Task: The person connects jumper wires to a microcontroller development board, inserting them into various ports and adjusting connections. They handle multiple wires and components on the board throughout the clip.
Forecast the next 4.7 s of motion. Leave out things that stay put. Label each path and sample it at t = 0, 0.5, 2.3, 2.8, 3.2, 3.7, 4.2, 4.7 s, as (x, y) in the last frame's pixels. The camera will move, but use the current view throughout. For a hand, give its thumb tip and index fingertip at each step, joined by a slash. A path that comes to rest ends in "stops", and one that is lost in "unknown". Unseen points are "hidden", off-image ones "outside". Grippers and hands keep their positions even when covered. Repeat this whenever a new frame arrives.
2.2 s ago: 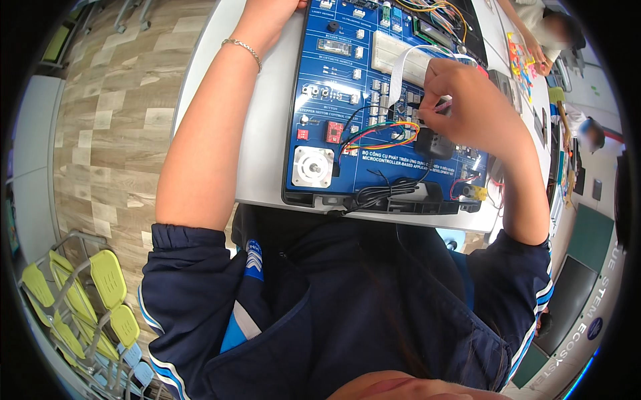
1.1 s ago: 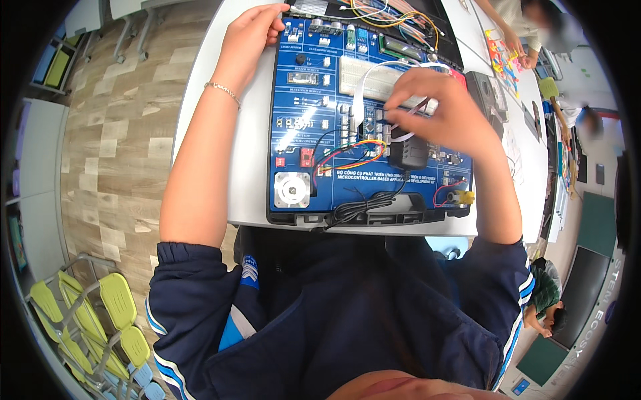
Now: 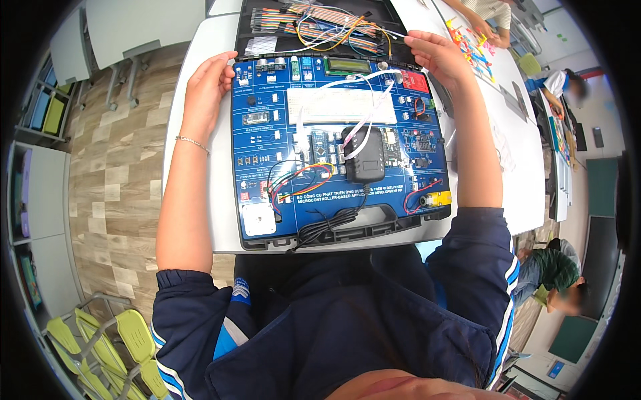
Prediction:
white ribbon cable: (346, 33) (415, 36) (424, 59) (425, 69) (433, 75) (476, 107) (477, 117) (475, 118)
left hand: (224, 58)/(237, 52) (221, 58)/(234, 53) (213, 66)/(224, 62) stops
right hand: (408, 39)/(406, 35) (469, 45)/(457, 34) (440, 105)/(425, 97) (432, 112)/(428, 104) (434, 120)/(436, 116) (448, 119)/(449, 107) (447, 109)/(452, 95) (445, 107)/(448, 98)

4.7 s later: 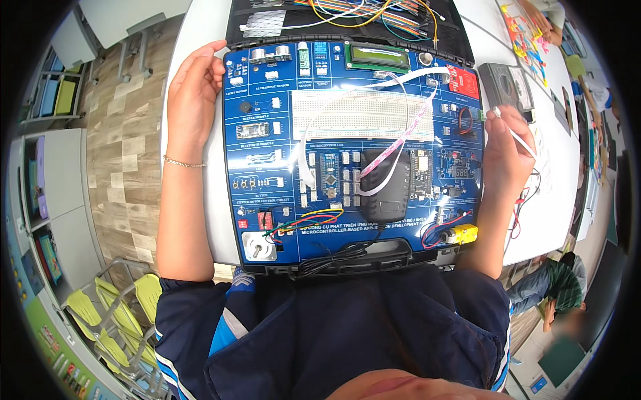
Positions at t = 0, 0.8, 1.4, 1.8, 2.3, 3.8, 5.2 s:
white ribbon cable: (529, 150) (523, 144) (521, 142) (522, 145) (522, 145) (522, 144) (522, 138)
right hand: (496, 125)/(502, 115) (492, 118)/(493, 107) (486, 115)/(488, 104) (489, 107)/(486, 95) (489, 105)/(483, 93) (491, 103)/(490, 92) (487, 99)/(485, 85)

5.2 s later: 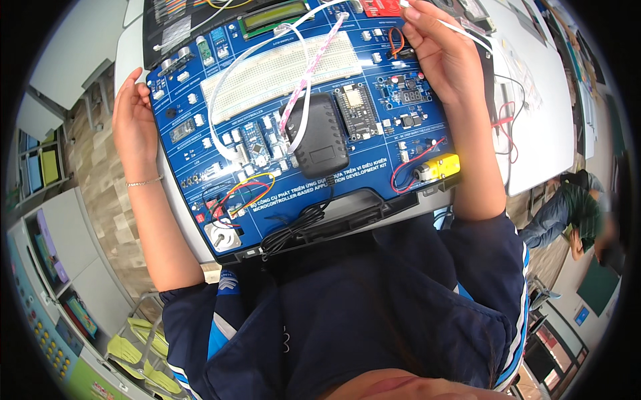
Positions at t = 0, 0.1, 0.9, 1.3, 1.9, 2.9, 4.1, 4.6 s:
white ribbon cable: (473, 39) (473, 38) (469, 34) (472, 34) (472, 32) (458, 21) (312, 1) (315, 22)
left hand: (128, 81)/(141, 68) (128, 83)/(140, 70) (126, 87)/(138, 72) (133, 82)/(146, 66) (135, 79)/(149, 65) (158, 73)/(152, 54) (152, 61)/(162, 48) (155, 58)/(164, 47)
right hand: (413, 11)/outside (411, 12)/outside (408, 11)/outside (427, 17)/(415, 4) (432, 15)/(420, 3) (434, 15)/(422, 3) (306, 99)/(305, 87) (310, 104)/(309, 94)

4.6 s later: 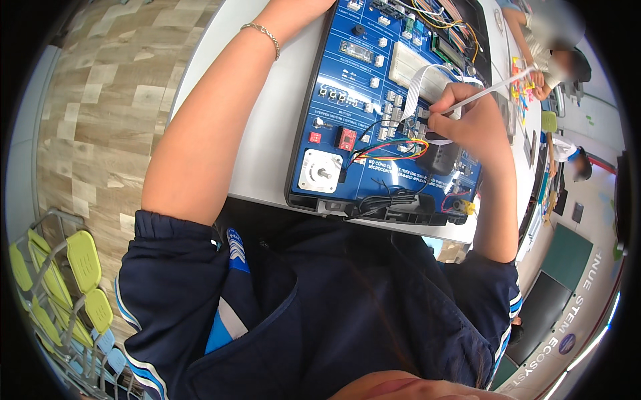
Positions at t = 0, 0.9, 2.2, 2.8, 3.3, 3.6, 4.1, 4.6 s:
white ribbon cable: (485, 91) (490, 92) (428, 98) (397, 101) (398, 98) (398, 96) (397, 104) (404, 101)
right hand: (432, 121)/(438, 116) (496, 86)/(484, 56) (394, 103)/(392, 92) (386, 106)/(385, 103) (384, 108)/(386, 103) (384, 106)/(389, 103) (389, 106)/(390, 104) (395, 109)/(393, 94)

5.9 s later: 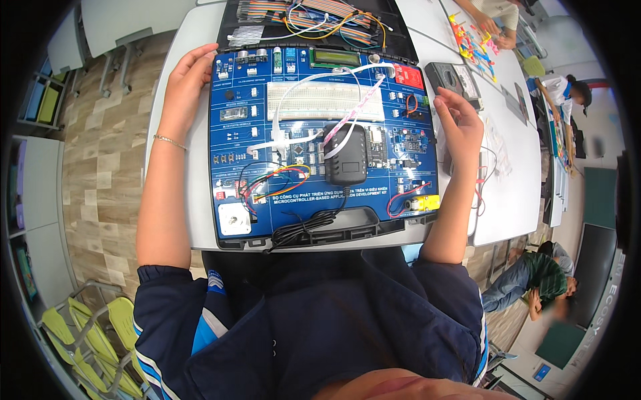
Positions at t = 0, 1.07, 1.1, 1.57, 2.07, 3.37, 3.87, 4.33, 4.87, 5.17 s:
white ribbon cable: (322, 20) outside (372, 5) (354, 3) (329, 3) (395, 64) (441, 78) (447, 97) stops
right hand: (437, 100)/(439, 90) (413, 12)/(415, 12) (415, 11)/(416, 11) (394, 9)/(399, 9) (350, 23)/(344, 11) (434, 66)/(424, 59) (455, 108)/(450, 95) (453, 119)/(448, 108) stops

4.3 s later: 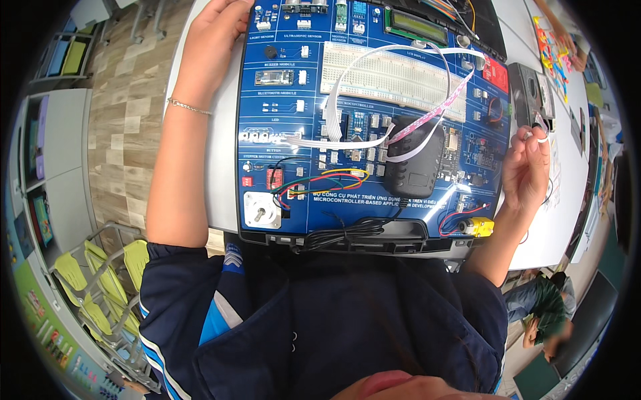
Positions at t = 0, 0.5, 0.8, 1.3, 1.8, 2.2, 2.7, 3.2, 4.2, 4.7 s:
white ribbon cable: (547, 130) (545, 130) (546, 132) (548, 145) (552, 160) (551, 179) (465, 157) (472, 164) (461, 152) (462, 177)
left hand: (244, 1)/outside outside (243, 0)/outside outside (243, 1)/outside outside outside outside outside outside
right hand: (531, 141)/(530, 126) (531, 144)/(528, 122) (530, 145)/(527, 125) (518, 159)/(521, 140) (512, 192)/(519, 178) (496, 204)/(501, 189) (401, 181)/(399, 169) (399, 173)/(400, 166) (408, 174)/(406, 160) (405, 176)/(402, 164)

